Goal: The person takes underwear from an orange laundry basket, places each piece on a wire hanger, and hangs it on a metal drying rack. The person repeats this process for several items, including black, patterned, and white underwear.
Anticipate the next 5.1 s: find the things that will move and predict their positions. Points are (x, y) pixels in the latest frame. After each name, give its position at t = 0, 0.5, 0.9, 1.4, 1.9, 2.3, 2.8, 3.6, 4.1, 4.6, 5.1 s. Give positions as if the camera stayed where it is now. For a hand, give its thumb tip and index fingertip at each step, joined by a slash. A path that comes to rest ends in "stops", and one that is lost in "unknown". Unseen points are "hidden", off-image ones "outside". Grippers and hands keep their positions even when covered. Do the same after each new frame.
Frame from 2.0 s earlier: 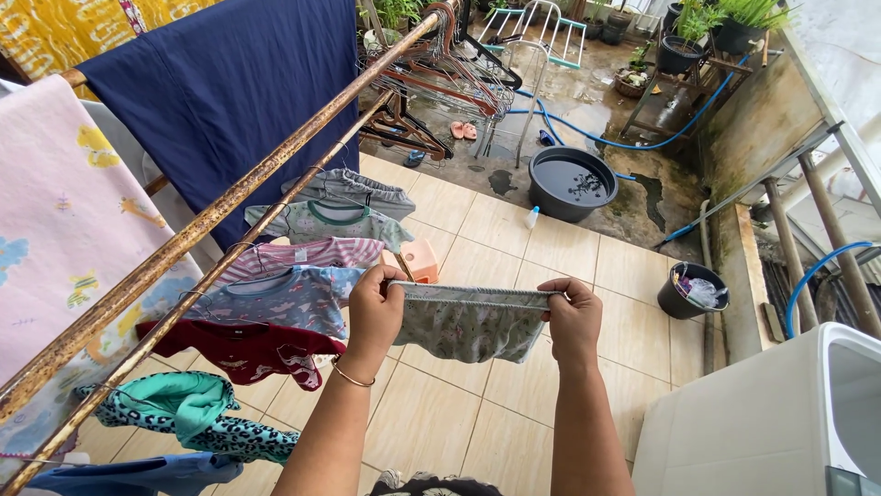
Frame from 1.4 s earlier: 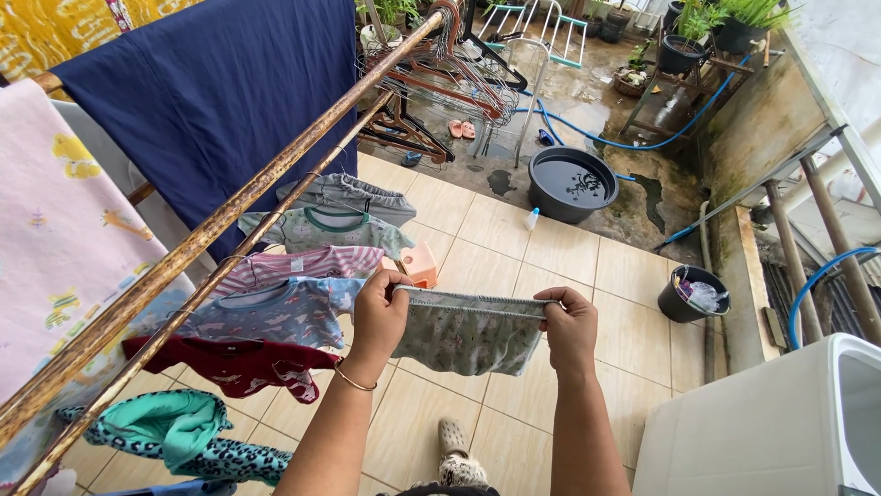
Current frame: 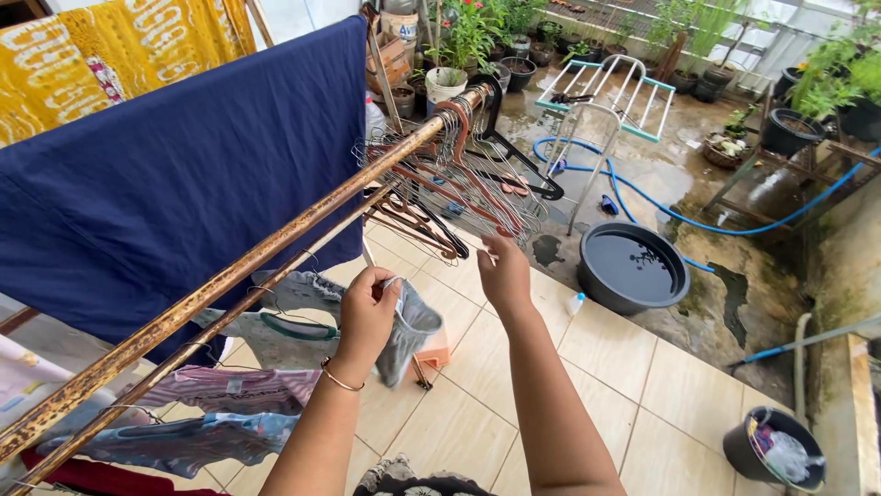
green patterned underwear: (407, 331) (375, 346) (370, 346) (386, 354) (389, 381) (390, 391) (382, 411) (435, 409) (460, 411) (457, 387) (470, 379)
thin wire hanger: hidden (405, 201) (385, 198) (405, 247) (414, 305) (428, 352) (444, 344) (617, 353) (549, 382) (507, 351) (531, 363)
left hand: (395, 280)/(393, 282) (348, 293)/(346, 295) (346, 289)/(345, 291) (372, 290)/(372, 283) (386, 314)/(386, 270) (394, 324)/(404, 316) (394, 340)/(402, 320) (448, 335)/(447, 332) (456, 327)/(453, 324) (415, 305)/(413, 305) (409, 302)/(411, 303)
right hand: (480, 256)/(480, 244) (445, 232)/(450, 216) (437, 234)/(433, 229) (457, 297)/(451, 287) (459, 352)/(448, 343) (444, 376)/(436, 365) (433, 343)/(432, 338) (657, 381)/(638, 386) (562, 371)/(553, 379) (541, 366)/(532, 363) (563, 380)/(554, 370)

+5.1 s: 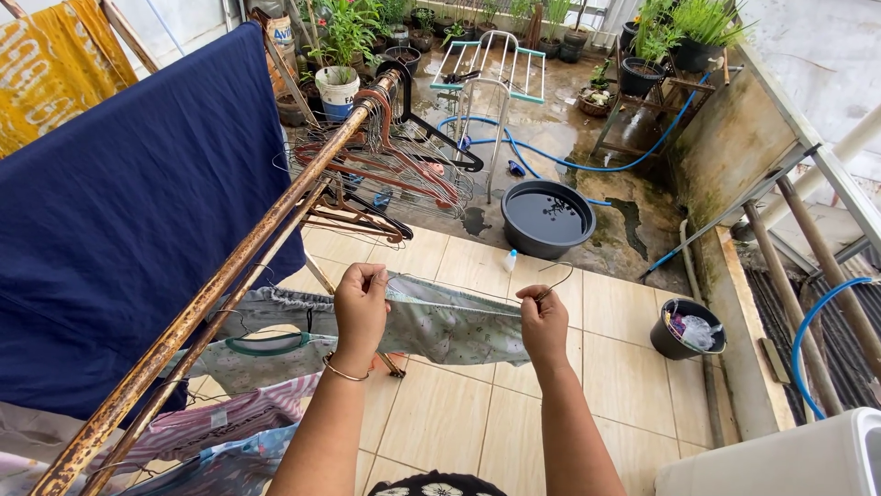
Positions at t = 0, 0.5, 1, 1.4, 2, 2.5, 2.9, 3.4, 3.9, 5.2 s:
green patterned underwear: (452, 324) (453, 320) (462, 324) (470, 326) (471, 340) (459, 314) (471, 312) (471, 295) (470, 310) (495, 295)
thin wire hanger: (498, 295) (504, 300) (485, 301) (508, 296) (499, 299) (479, 281) (466, 271) (461, 262) (475, 281) (510, 256)
left hand: (382, 271)/(384, 272) (379, 270)/(382, 268) (407, 282)/(408, 281) (414, 288)/(402, 275) (440, 301)/(435, 301) (413, 282)/(410, 283) (392, 274)/(391, 276) (385, 268)/(386, 273) (403, 278)/(401, 282) (423, 277)/(389, 240)
right hand: (526, 304)/(517, 298) (531, 307)/(522, 300) (503, 303)/(494, 297) (533, 301)/(520, 293) (534, 297)/(521, 290) (533, 291)/(525, 283) (570, 300)/(568, 286) (560, 310)/(571, 286) (576, 310)/(588, 276) (543, 264)/(545, 254)

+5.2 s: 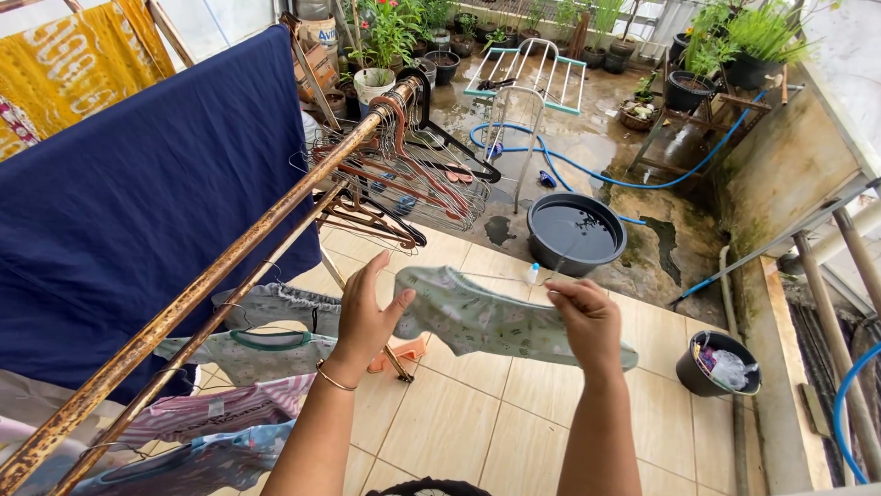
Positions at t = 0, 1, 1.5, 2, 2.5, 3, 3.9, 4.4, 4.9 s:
green patterned underwear: (493, 322) (457, 306) (425, 334) (337, 478) outside outside hidden hidden hidden
thin wire hanger: (512, 282) (466, 279) (427, 295) (322, 405) outside outside hidden hidden hidden
left hand: (418, 297)/(387, 256) (404, 288)/(400, 292) (361, 316)/(357, 321) (239, 480)/(229, 486) outside outside unknown
right hand: (547, 293)/(549, 283) (505, 283)/(501, 273) (472, 293)/(468, 285) (384, 380)/(380, 377) outside outside unknown

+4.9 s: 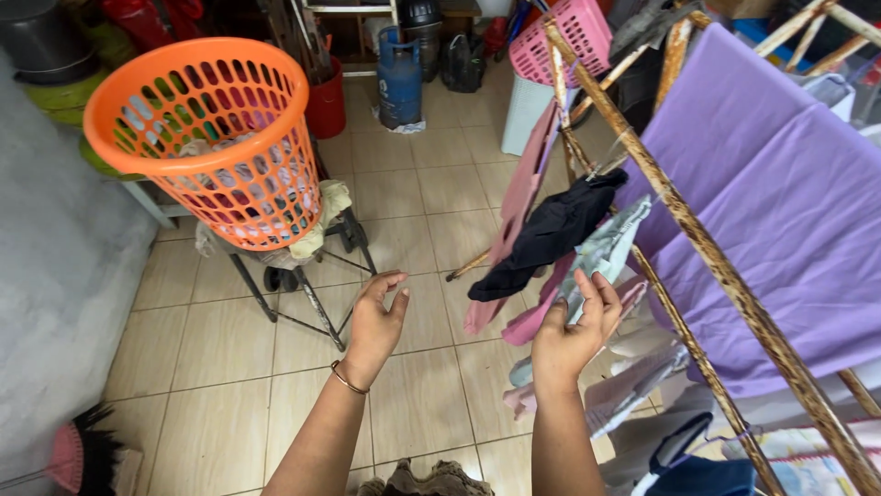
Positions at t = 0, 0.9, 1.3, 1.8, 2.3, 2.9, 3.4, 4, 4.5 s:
pale lilac patterned underwear: (231, 143) (231, 143) (231, 143) (231, 143) (231, 143) (231, 143) (219, 177) (131, 136) (179, 134)
left hand: (402, 291)/(403, 277) (175, 231)/(183, 224) (113, 213)/(126, 207) (107, 175)/(117, 167) (117, 169)/(119, 157) (120, 175)/(121, 159) (124, 176)/(124, 162) (155, 171)/(144, 162) (174, 165)/(169, 153)
right hand: (560, 304)/(579, 275) (328, 225)/(314, 208) (287, 191)/(271, 178) (255, 149)/(239, 139) (203, 116)/(201, 115) (256, 165)/(260, 161) (264, 171)/(265, 169) (182, 118)/(177, 106) (285, 117)/(281, 105)

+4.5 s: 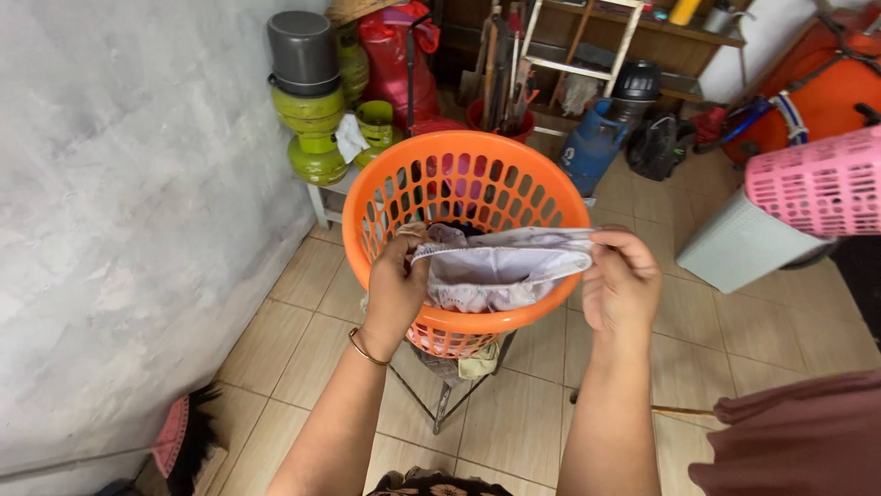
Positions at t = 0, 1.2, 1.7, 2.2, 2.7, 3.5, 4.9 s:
pale lilac patterned underwear: (498, 271) outside outside outside hidden hidden hidden
left hand: (429, 259)/(429, 243) (644, 426)/(667, 411) outside outside outside unknown
right hand: (587, 247)/(592, 234) outside outside outside unknown

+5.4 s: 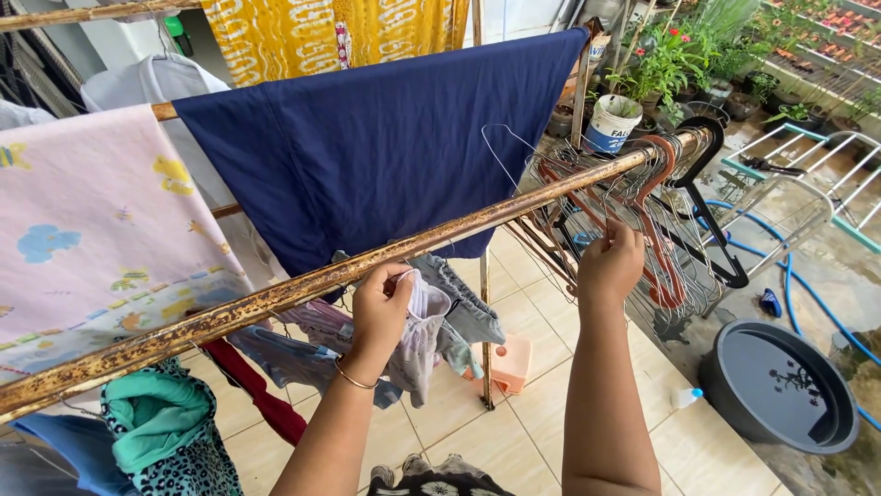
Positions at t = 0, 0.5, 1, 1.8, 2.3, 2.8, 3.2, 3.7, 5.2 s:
pale lilac patterned underwear: (420, 335) (422, 338) (420, 351) (452, 357) (497, 387) (552, 450) (587, 488) (519, 475) (520, 480)
thin wire hanger: (551, 193) (566, 217) (561, 232) (598, 289) (651, 341) (711, 391) (646, 416) (540, 420) (520, 437)
left hand: (409, 277)/(410, 271) (413, 279)/(414, 272) (406, 291)/(406, 284) (435, 302)/(435, 296) (488, 327)/(488, 321) (545, 379)/(545, 372) (556, 409)/(555, 400) (439, 439)/(436, 429) (460, 471)/(456, 466)
right hand: (607, 243)/(610, 226) (594, 253)/(597, 248) (603, 244)/(614, 227) (628, 270)/(621, 265) (688, 320)/(670, 328) (801, 381)/(784, 398) (682, 404)/(675, 426) (572, 406)/(564, 425) (561, 413)/(550, 405)

